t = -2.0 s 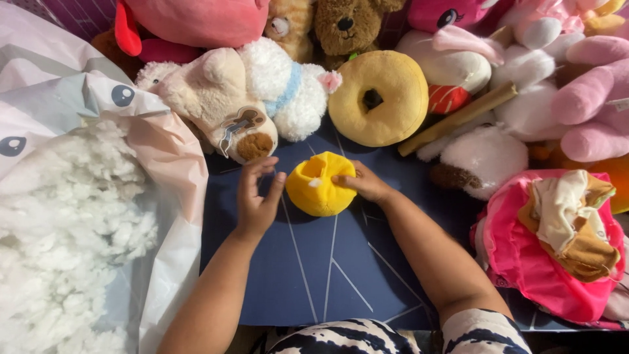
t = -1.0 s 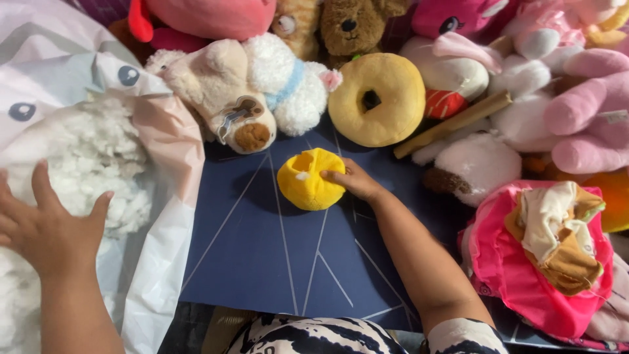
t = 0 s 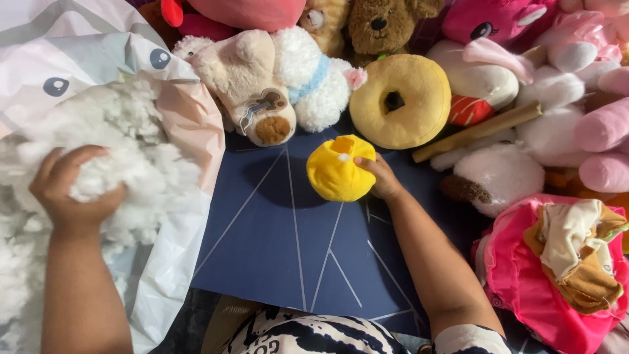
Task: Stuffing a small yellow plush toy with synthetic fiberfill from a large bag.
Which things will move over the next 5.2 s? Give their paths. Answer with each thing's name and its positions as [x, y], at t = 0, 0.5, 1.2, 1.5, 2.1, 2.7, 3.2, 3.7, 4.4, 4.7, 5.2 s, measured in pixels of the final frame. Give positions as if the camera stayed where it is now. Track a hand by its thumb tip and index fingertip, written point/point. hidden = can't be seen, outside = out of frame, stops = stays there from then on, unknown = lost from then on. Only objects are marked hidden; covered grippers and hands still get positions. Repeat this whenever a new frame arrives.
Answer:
small yellow plush toy shell: [341, 168] [355, 168] [360, 161] [359, 163] [355, 164] [364, 160] [386, 152] [382, 152] [380, 152] [382, 151] [374, 155]
clump of white fiberfill: [113, 182] [276, 192] [291, 193] [291, 193] [291, 193] [291, 193] hidden hidden hidden hidden hidden
clump of white fiberfill: hidden hidden [117, 120] [117, 120] [121, 124] [282, 179] [315, 179] [298, 187] [298, 187] [298, 187] hidden
clump of white fiberfill: hidden hidden hidden hidden hidden hidden [156, 174] [156, 174] [162, 161] [153, 187] [305, 205]
left hand: [115, 178]/[105, 155] [273, 192]/[261, 176] [138, 144]/[87, 111] [150, 137]/[72, 98] [119, 136]/[106, 123] [271, 216]/[269, 173] [289, 222]/[283, 194] [171, 206]/[112, 167] [163, 185]/[149, 158] [147, 157]/[127, 160] [287, 197]/[286, 173]
right hand: [357, 160]/[348, 153] [366, 150]/[356, 151] [368, 147]/[359, 148] [369, 146]/[360, 146] [371, 143]/[364, 142] [376, 144]/[368, 141] [386, 138]/[379, 136] [384, 138]/[378, 135] [385, 139]/[379, 136] stops

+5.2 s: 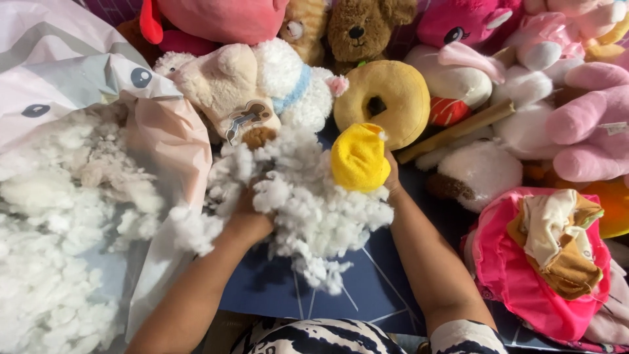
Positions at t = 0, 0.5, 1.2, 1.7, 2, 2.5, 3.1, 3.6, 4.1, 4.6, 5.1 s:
small yellow plush toy shell: [360, 157] [362, 156] [362, 156] [363, 155] [362, 157] [360, 156] [361, 156] [363, 156] [361, 157] [313, 171] [297, 182]
clump of white fiberfill: hidden hidden hidden hidden hidden [47, 197] [47, 197] [61, 185] [272, 179] [298, 137] [298, 137]
left hand: [277, 204]/[274, 181] [209, 235]/[158, 173] [242, 249]/[233, 242] [216, 256]/[201, 245] [237, 330]/[214, 327] [228, 332]/[237, 323] [116, 216]/[22, 181] [66, 204]/[47, 185] [268, 199]/[266, 177] [297, 189]/[292, 138] [288, 193]/[286, 166]
right hand: [371, 140]/[367, 136] [373, 142]/[370, 138] [372, 141]/[368, 136] [374, 141]/[371, 136] [373, 141]/[370, 136] [374, 142]/[371, 137] [377, 142]/[375, 136] [381, 143]/[379, 137] [385, 144]/[384, 137] [323, 178]/[335, 142] [323, 200]/[316, 151]

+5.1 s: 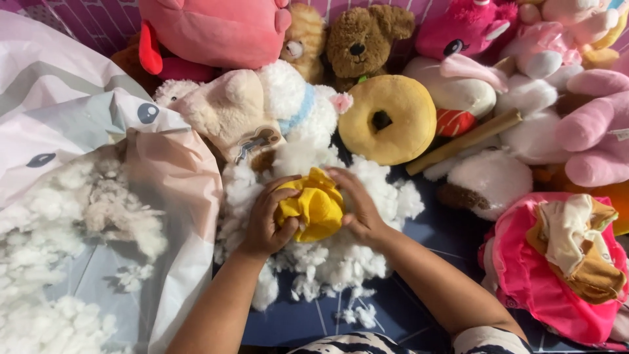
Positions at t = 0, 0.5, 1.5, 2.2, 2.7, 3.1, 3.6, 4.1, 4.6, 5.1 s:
small yellow plush toy shell: [312, 206] [312, 203] [323, 209] [322, 209] [316, 213] [318, 207] [324, 204] [313, 191] [321, 192] [322, 186]
left hand: [303, 218]/[298, 189] [292, 208]/[288, 188] [302, 211]/[294, 191] [304, 212]/[294, 192] [289, 205]/[284, 189] [293, 204]/[285, 190] [304, 204]/[300, 189] [292, 197]/[301, 182] [310, 202]/[316, 184] [310, 212]/[315, 179]
right hand: [341, 223]/[328, 172] [339, 193]/[330, 173] [361, 168]/[382, 153] [365, 166]/[385, 156] [343, 237]/[339, 201] [359, 240]/[356, 207] [379, 222]/[374, 212] [307, 228]/[312, 214] [323, 196]/[332, 185] [315, 213]/[316, 201]

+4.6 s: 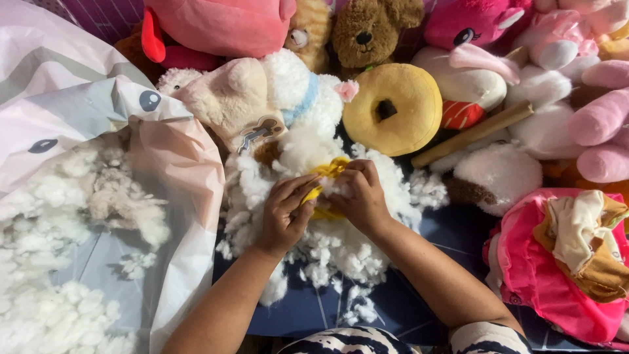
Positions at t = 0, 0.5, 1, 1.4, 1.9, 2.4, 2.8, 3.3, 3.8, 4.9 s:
left hand: [313, 197]/[320, 179] [312, 207]/[318, 174] [305, 191]/[311, 171] [311, 197]/[320, 176] [299, 190]/[308, 175] [296, 189]/[308, 175] [298, 191]/[309, 181] [294, 188]/[304, 176] [300, 192]/[309, 183] [295, 192]/[305, 182]
right hand: [327, 191]/[336, 181] [318, 208]/[319, 197] [344, 204]/[343, 173] [330, 212]/[325, 193] [316, 224]/[312, 196] [314, 215]/[323, 183] [313, 214]/[316, 206] [337, 194]/[322, 189] [307, 219]/[323, 202] [360, 181]/[371, 150]

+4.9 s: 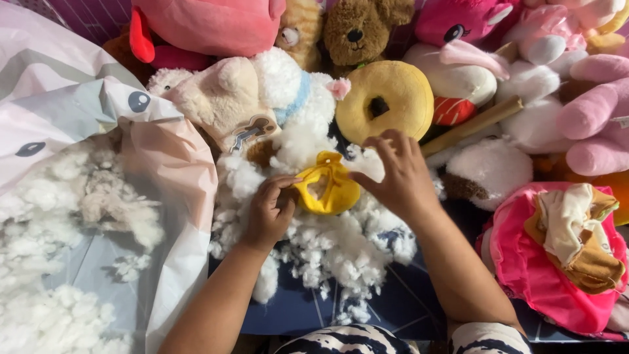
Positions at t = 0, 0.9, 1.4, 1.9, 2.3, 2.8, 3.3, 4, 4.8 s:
small yellow plush toy shell: [327, 184] [320, 184] [316, 182] stops
small tuft of white fiberfill: [368, 163] [328, 186] [309, 189] [321, 192] [318, 186] hidden hidden hidden hidden
right hand: [353, 178]/[364, 147] [337, 189]/[345, 182] [313, 220]/[322, 200] [314, 207]/[326, 193] [310, 202]/[322, 199] [313, 206]/[308, 187] [308, 207]/[319, 187] [331, 206]/[337, 202] [313, 204]/[309, 197]

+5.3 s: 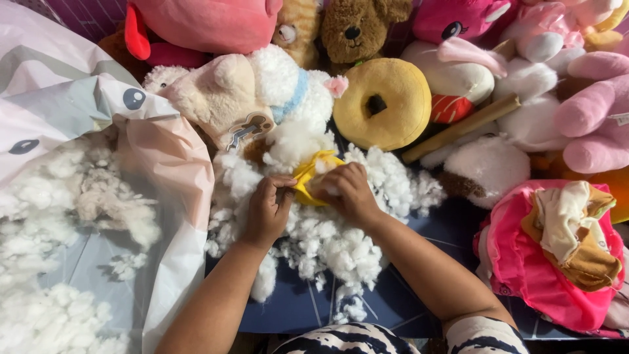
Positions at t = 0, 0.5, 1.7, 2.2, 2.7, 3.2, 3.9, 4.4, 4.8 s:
right hand: [314, 193]/[322, 180] [336, 192]/[345, 192] [336, 210]/[333, 192] [323, 214]/[317, 194] [315, 194]/[321, 182] [306, 191]/[321, 191] [302, 204]/[315, 200] [301, 201]/[303, 173] [326, 191]/[335, 175]

